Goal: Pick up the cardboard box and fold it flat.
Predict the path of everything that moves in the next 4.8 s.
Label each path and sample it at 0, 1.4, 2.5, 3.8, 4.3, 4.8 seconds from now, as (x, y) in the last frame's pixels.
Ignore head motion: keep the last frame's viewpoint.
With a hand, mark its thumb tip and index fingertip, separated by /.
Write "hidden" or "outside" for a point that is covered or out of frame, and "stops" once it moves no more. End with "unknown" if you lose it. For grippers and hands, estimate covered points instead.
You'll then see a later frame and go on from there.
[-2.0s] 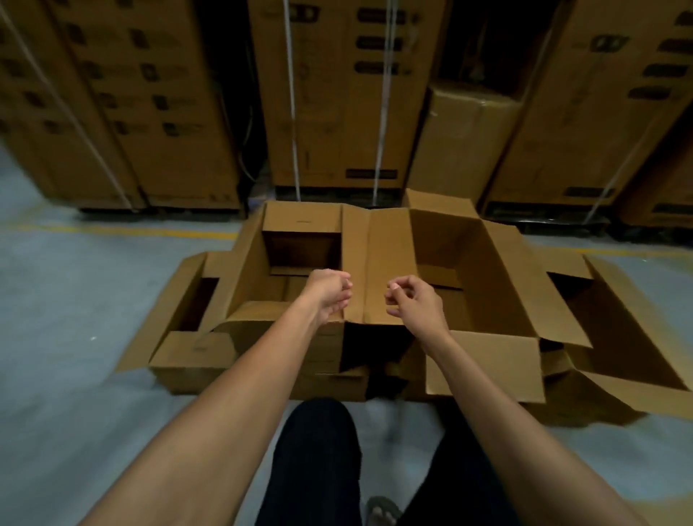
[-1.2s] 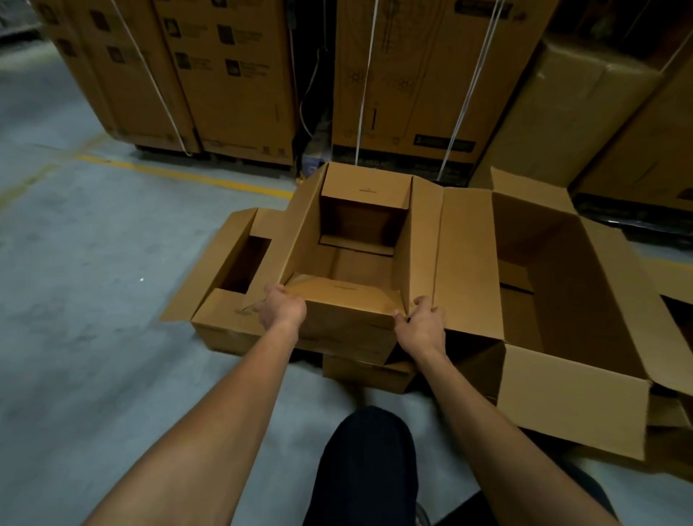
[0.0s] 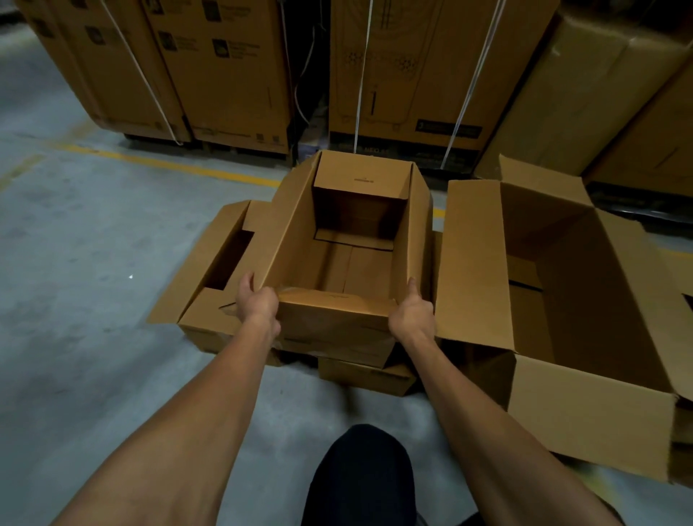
small Crompton cardboard box: (349, 255) (359, 258) (332, 253) (587, 36) outside (626, 247)
left hand: (269, 293)/(247, 273) (282, 285)/(253, 276) (263, 344)/(293, 335) outside outside outside
right hand: (400, 311)/(420, 278) (421, 297)/(431, 265) (293, 306)/(295, 282) outside/(682, 194) unknown

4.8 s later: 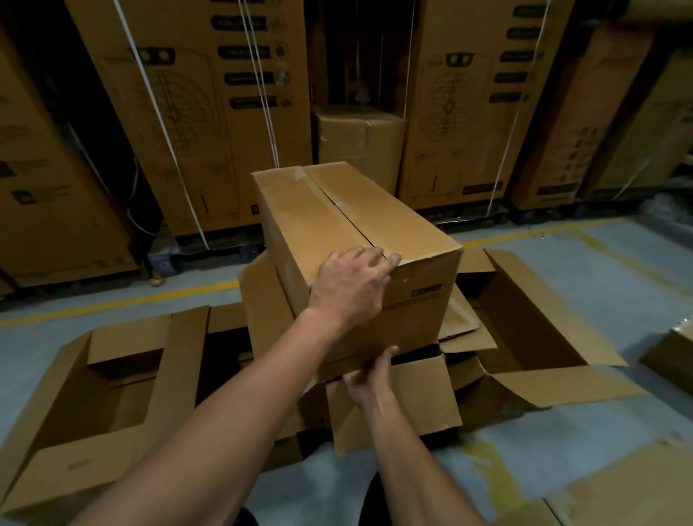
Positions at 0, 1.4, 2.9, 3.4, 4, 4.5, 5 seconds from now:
small Crompton cardboard box: (352, 266) (343, 271) (345, 272) (352, 287) (334, 297) (340, 285) (342, 285)
left hand: (387, 275)/(394, 248) (370, 284)/(333, 248) (353, 261)/(342, 240) (335, 234)/(329, 211) (220, 257)/(200, 239) (278, 280)/(251, 255) (277, 274)/(268, 254)
right hand: (396, 343)/(359, 339) (406, 240)/(400, 220) (418, 245)/(420, 235) (421, 286)/(422, 248) (408, 286)/(414, 272) (415, 272)/(421, 257) (413, 271)/(421, 254)

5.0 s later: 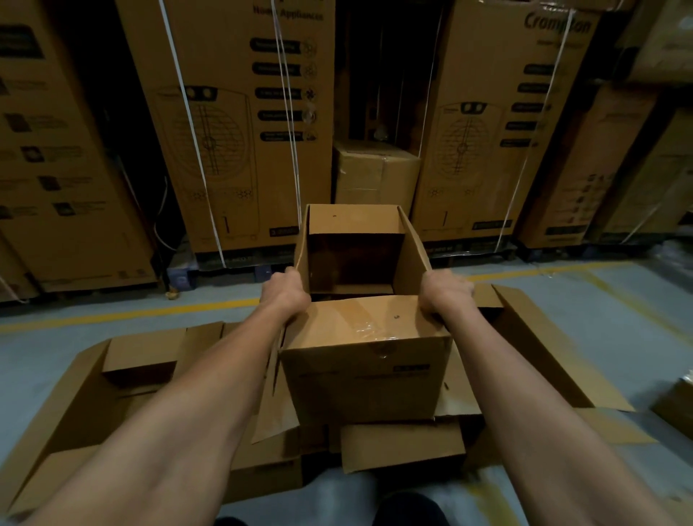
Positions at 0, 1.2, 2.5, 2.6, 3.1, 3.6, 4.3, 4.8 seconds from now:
small Crompton cardboard box: (360, 312) (360, 331) (357, 327) (353, 323) (356, 315) (357, 308) (356, 321) (367, 336)
left hand: (300, 298)/(293, 279) (318, 266)/(334, 294) (372, 280)/(359, 278) (364, 272)/(350, 268) (355, 241)/(350, 212) (350, 234)/(354, 202) (327, 248)/(329, 215) (299, 319)/(272, 270)
right hand: (427, 303)/(434, 288) (427, 276)/(434, 298) (416, 277)/(416, 259) (411, 269)/(412, 252) (409, 253)/(409, 250) (410, 254)/(407, 249) (413, 258)/(408, 236) (426, 307)/(444, 280)

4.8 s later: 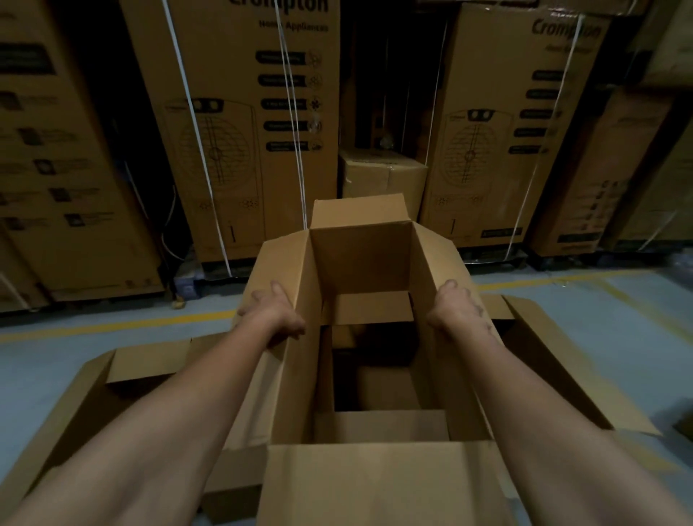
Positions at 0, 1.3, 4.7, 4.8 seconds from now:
small Crompton cardboard box: (370, 352) (363, 293) (329, 240) (321, 235)
left hand: (300, 334)/(273, 283) (261, 241)/(243, 184) (255, 259)/(248, 253) (252, 255)/(244, 248)
right hand: (432, 322)/(451, 293) (468, 243)/(471, 222) (423, 273)/(414, 280) (413, 308)/(406, 318)

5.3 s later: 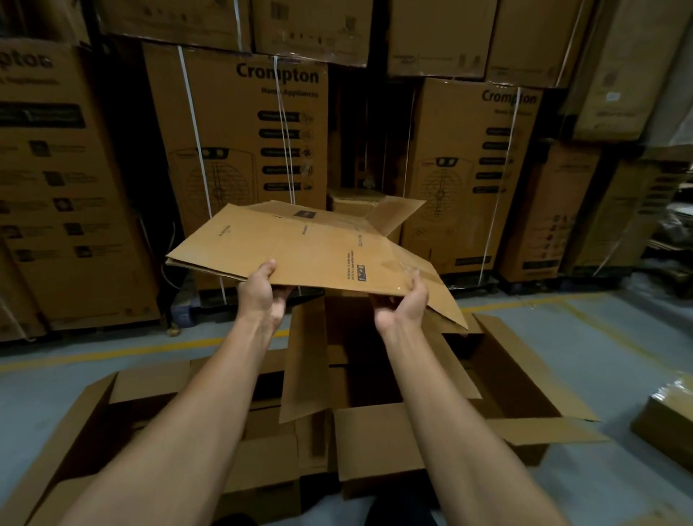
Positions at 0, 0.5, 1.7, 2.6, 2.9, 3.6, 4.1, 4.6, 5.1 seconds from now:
small Crompton cardboard box: (319, 249) (375, 267) (363, 312) (529, 328) (643, 383) outside outside outside outside
left hand: (277, 263)/(274, 258) (326, 276)/(325, 270) (291, 319)/(282, 317) (447, 343)/(451, 345) (539, 381)/(548, 387) (656, 511)/(629, 491) outside outside outside
right hand: (409, 266)/(394, 269) (450, 296)/(462, 291) (430, 355)/(449, 355) (631, 406)/(661, 397) outside outside outside outside outside

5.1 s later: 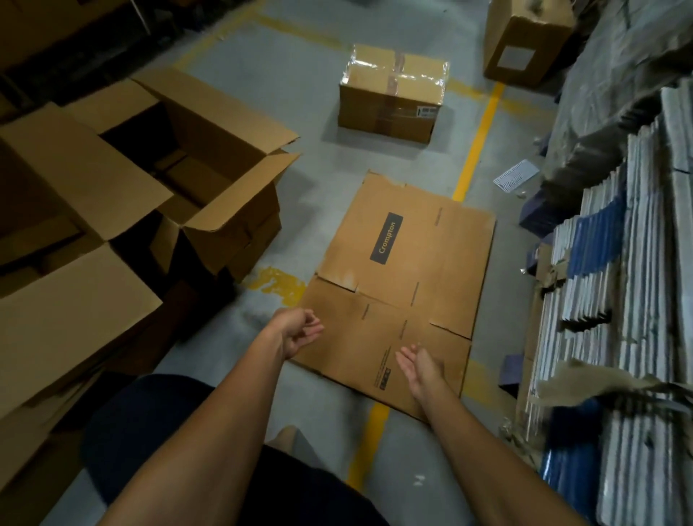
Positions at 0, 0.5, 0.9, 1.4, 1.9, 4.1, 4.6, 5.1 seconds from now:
brown cardboard box with wide flaps: (49, 255) (49, 255) (49, 255) (39, 250) (24, 261) outside outside outside
left hand: (308, 323)/(315, 316) (202, 264)/(211, 256) (11, 277)/(21, 263) outside outside outside unknown
right hand: (411, 351)/(412, 351) (274, 261)/(272, 264) (119, 250)/(121, 257) (57, 253)/(106, 221) outside outside unknown

